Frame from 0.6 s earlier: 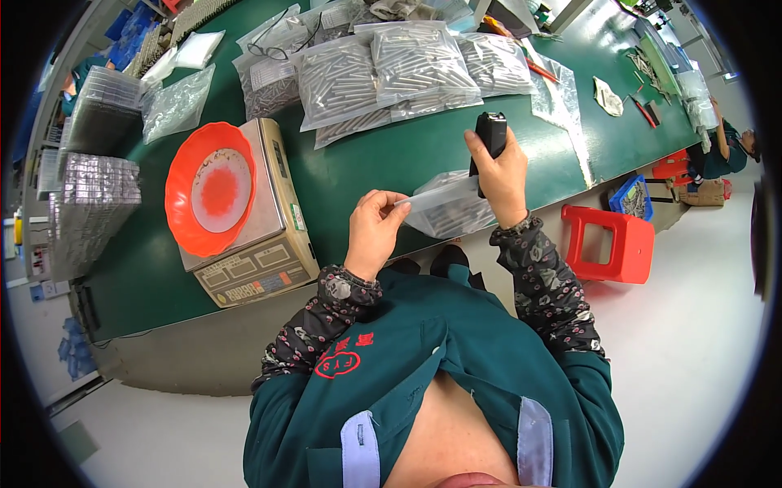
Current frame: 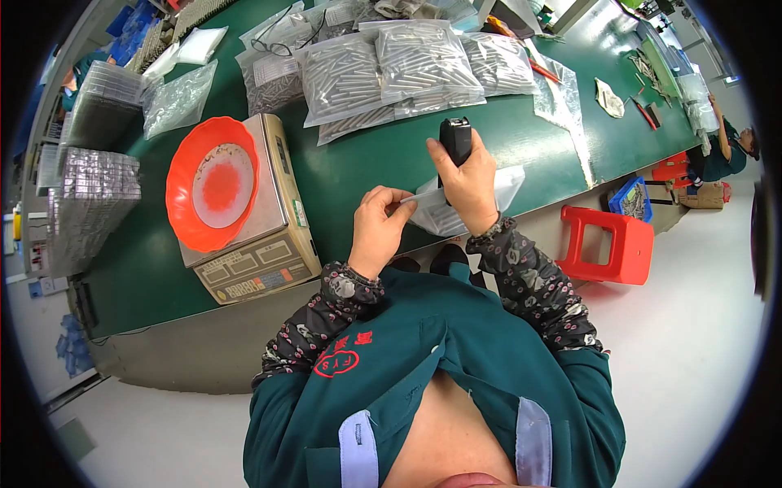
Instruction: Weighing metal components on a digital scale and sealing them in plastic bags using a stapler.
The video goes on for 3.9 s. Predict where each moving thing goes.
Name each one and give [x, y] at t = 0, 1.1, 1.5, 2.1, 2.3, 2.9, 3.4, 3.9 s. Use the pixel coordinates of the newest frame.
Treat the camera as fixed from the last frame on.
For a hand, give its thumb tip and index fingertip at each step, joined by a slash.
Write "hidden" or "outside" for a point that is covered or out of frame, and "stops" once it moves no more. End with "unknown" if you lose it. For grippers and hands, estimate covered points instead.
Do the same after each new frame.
black stapler: [455, 146] [446, 147] [532, 152] [542, 159] stops
clear plastic bag of metal rods: [459, 205] [453, 205] [460, 202] [442, 184] [422, 188] [378, 167] [387, 174] [387, 174]
left hand: [412, 205]/[408, 201] [398, 227]/[387, 207] [442, 240]/[408, 180] [451, 229]/[422, 189] [416, 199]/[399, 193] [385, 188]/[352, 156] [392, 186]/[372, 142] [354, 141]/[331, 134]
right hand: [428, 141]/[449, 147] [438, 126]/[438, 128] [524, 158]/[538, 143] [465, 218]/[451, 171] [436, 188]/[438, 175] [417, 166]/[435, 145] [516, 240]/[516, 237] [574, 294]/[575, 294]

